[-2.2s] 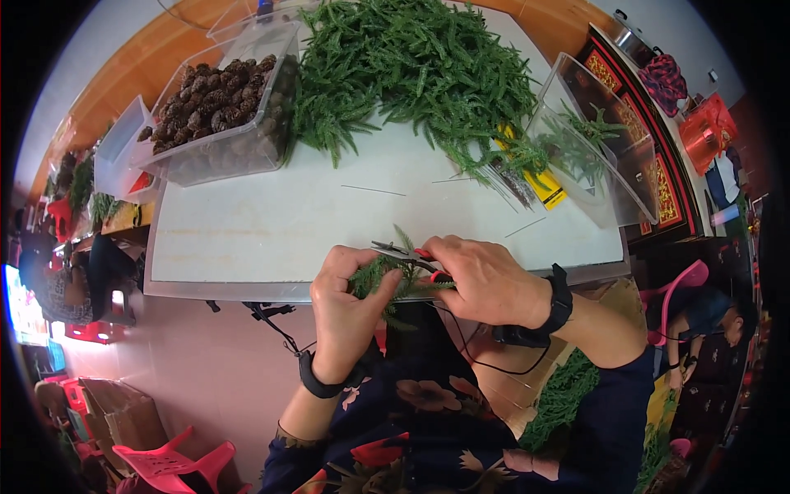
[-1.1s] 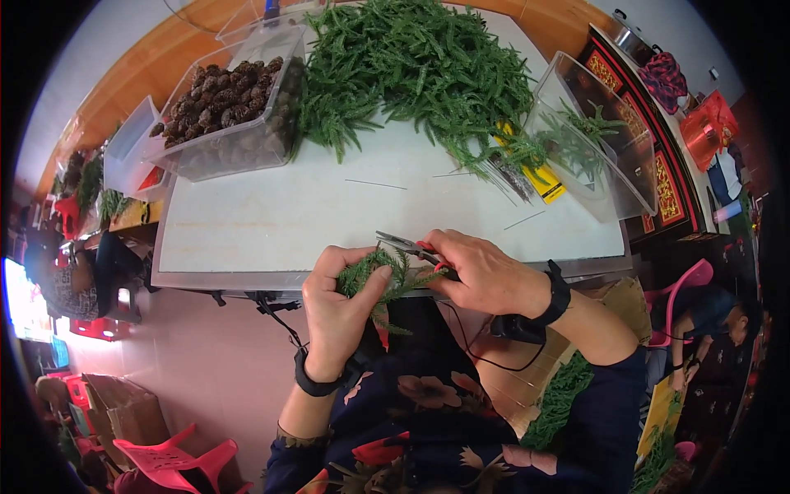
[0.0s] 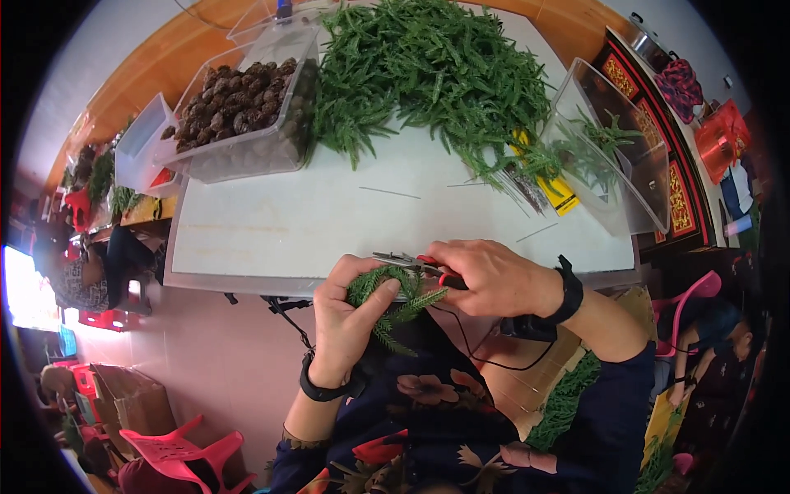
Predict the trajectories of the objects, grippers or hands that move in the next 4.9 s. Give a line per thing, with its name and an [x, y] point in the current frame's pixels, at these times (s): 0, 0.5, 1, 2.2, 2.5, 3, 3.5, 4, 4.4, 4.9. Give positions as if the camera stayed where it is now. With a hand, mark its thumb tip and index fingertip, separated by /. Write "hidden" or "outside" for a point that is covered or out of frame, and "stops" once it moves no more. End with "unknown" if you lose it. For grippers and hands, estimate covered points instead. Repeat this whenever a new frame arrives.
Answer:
red-handled needle-nose pliers: [418, 264] [478, 224] [594, 212] [567, 273] [573, 295] [556, 256] [449, 195] [430, 192] stops
green sprig with attached pine cone: [391, 298] [456, 242] [545, 178] hidden hidden hidden hidden hidden hidden hidden
small wired pine cone: [168, 133] [168, 133] [168, 133] [168, 133] [168, 133] [168, 133] [168, 133] [172, 129] [238, 133] [408, 168]
left hand: [393, 284]/[385, 268] [455, 233]/[451, 219] [430, 344]/[424, 308] [420, 377]/[415, 378] [444, 341]/[440, 341] [426, 332]/[423, 328] [298, 280]/[302, 248] [171, 133]/[170, 125] [162, 141]/[159, 144] [396, 147]/[405, 150]
right hand: [433, 293]/[433, 267] [485, 257]/[483, 236] [573, 212]/[573, 200] [554, 290]/[574, 272] [557, 304]/[576, 285] [549, 278]/[567, 256] [457, 221]/[462, 188] [446, 213]/[442, 186] [433, 208]/[442, 186] [424, 179]/[423, 161]

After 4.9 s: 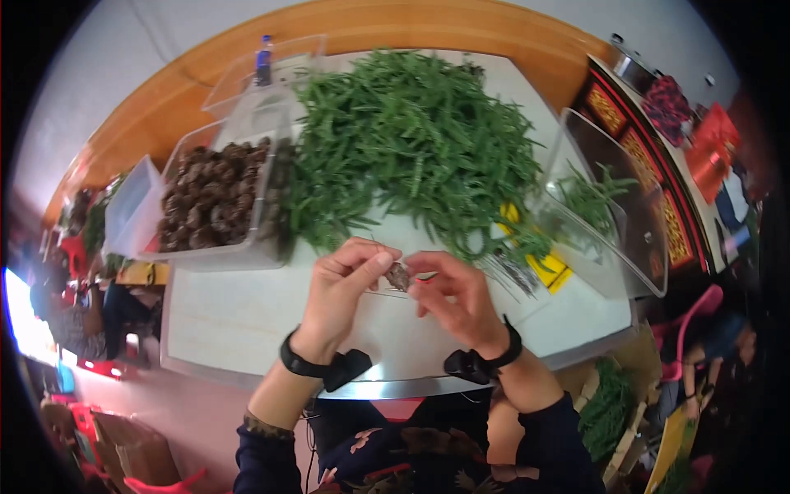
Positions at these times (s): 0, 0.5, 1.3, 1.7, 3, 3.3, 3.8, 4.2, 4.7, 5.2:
small wired pine cone: [397, 275] [436, 273] [434, 272] [437, 267] [482, 285] [480, 270] [440, 233] [437, 241] [448, 230] [429, 247]
green artificial fir sprig: [527, 241] [527, 241] [527, 241] [527, 241] [519, 240] [450, 209] [403, 227] [406, 259] [397, 247] [394, 253]
left hand: [383, 259]/[393, 259] [398, 264]/[400, 245] [397, 263]/[398, 262] [396, 256]/[396, 241] [489, 237]/[487, 227] [408, 210]/[412, 215] [381, 245]/[387, 242] [376, 242]/[366, 218] [377, 249]/[375, 236] [389, 257]/[386, 249]
right hand: [414, 288]/[412, 266] [424, 275]/[429, 256] [421, 276]/[425, 259] [423, 273]/[426, 253] [453, 292]/[478, 268] [456, 276]/[476, 251] [421, 238]/[426, 217] [424, 248]/[422, 226] [437, 233]/[435, 214] [413, 255]/[412, 235]

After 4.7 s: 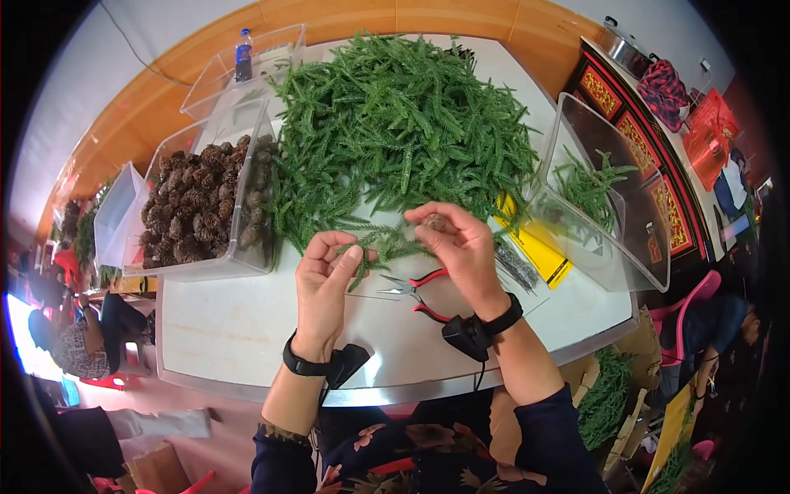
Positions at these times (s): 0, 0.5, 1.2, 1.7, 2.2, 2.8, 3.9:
small wired pine cone: [434, 224] [414, 243] [402, 256] [403, 260] [401, 262] [400, 260] hidden
green artificial fir sprig: [380, 246] [377, 252] [367, 248] [367, 251] [368, 252] [369, 257] [383, 262]
left hand: [359, 250]/[356, 235] [372, 256]/[369, 248] [349, 242]/[356, 234] [349, 245]/[356, 237] [346, 242]/[358, 239] [351, 249]/[360, 247] [390, 278]/[385, 269]
right hand: [422, 228]/[420, 208] [398, 253]/[395, 231] [389, 266]/[389, 243] [388, 269]/[390, 246] [391, 266]/[391, 245] [388, 268]/[391, 238] [402, 251]/[401, 244]

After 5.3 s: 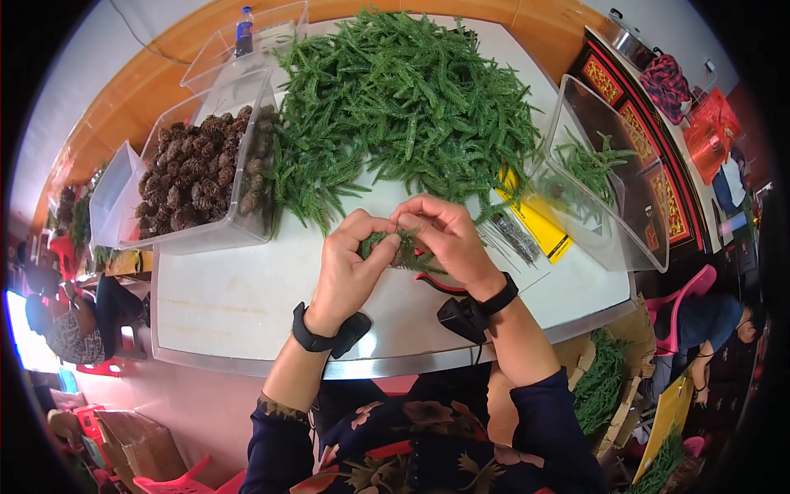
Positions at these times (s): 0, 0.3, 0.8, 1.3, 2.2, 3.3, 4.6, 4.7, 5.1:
red-handled needle-nose pliers: [426, 274] [426, 274] [426, 274] [426, 274] [426, 274] [429, 269] [452, 256] [449, 260] [456, 260]
green artificial fir sprig: [397, 249] [400, 246] [391, 248] [388, 253] [399, 269] [396, 253] [402, 286] stops
left hand: [391, 242]/[391, 229] [400, 242]/[397, 232] [390, 234]/[388, 227] [387, 234]/[391, 226] [394, 240]/[399, 239] [388, 234]/[388, 229] [402, 264]/[408, 258] [404, 266]/[410, 260] [410, 263]/[413, 259]
right hand: [403, 220]/[393, 220] [406, 219]/[399, 220] [398, 230]/[394, 213] [407, 244]/[404, 234] [425, 236]/[416, 234] [460, 292]/[445, 244] [474, 277]/[460, 252] [476, 277]/[461, 253] [481, 281]/[477, 265]

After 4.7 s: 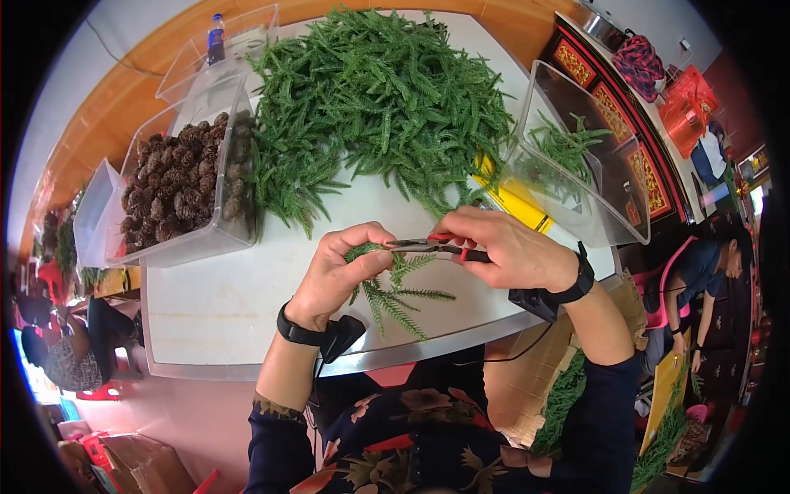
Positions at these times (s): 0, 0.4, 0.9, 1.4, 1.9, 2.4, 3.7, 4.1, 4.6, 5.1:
red-handled needle-nose pliers: [432, 247] [439, 247] [446, 229] [418, 259] [417, 269] [426, 239] [422, 249] [426, 243] [432, 237] [425, 237]
green artificial fir sprig: [389, 282] [389, 276] [385, 273] [367, 312] [361, 317] [380, 261] [371, 303] [375, 276] [375, 293] [370, 287]
left hand: [388, 257]/[394, 250] [394, 254]/[397, 249] [382, 241]/[390, 241] [377, 286]/[384, 284] [375, 299]/[384, 296] [383, 240]/[383, 234] [382, 263]/[390, 263] [386, 252]/[390, 254] [376, 252]/[384, 251] [375, 245]/[381, 246]
right hand: [461, 262]/[443, 239] [466, 266]/[460, 250] [461, 246]/[449, 221] [459, 261]/[420, 238] [452, 267]/[430, 251] [455, 261]/[456, 241] [450, 250]/[429, 224] [455, 264]/[448, 244] [447, 251]/[434, 223] [451, 253]/[444, 230]

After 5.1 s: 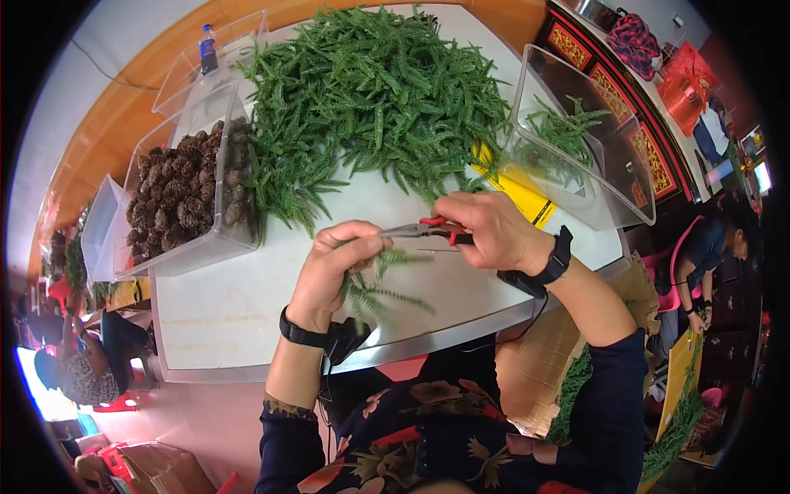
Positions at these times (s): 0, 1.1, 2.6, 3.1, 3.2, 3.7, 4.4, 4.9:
green artificial fir sprig: [372, 283] [374, 256] [378, 250] [379, 251] [379, 253] [377, 248] [371, 267] [373, 271]
left hand: [374, 241]/[380, 241] [369, 228]/[371, 221] [375, 230]/[373, 219] [375, 232]/[374, 223] [375, 230]/[374, 222] [371, 230]/[365, 220] [372, 240]/[378, 232] [374, 244]/[377, 237]
right hand: [452, 244]/[443, 221] [432, 252]/[443, 234] [436, 259]/[441, 241] [433, 255]/[449, 242] [435, 257]/[451, 241] [427, 255]/[445, 233] [430, 269]/[427, 254] [435, 264]/[440, 241]

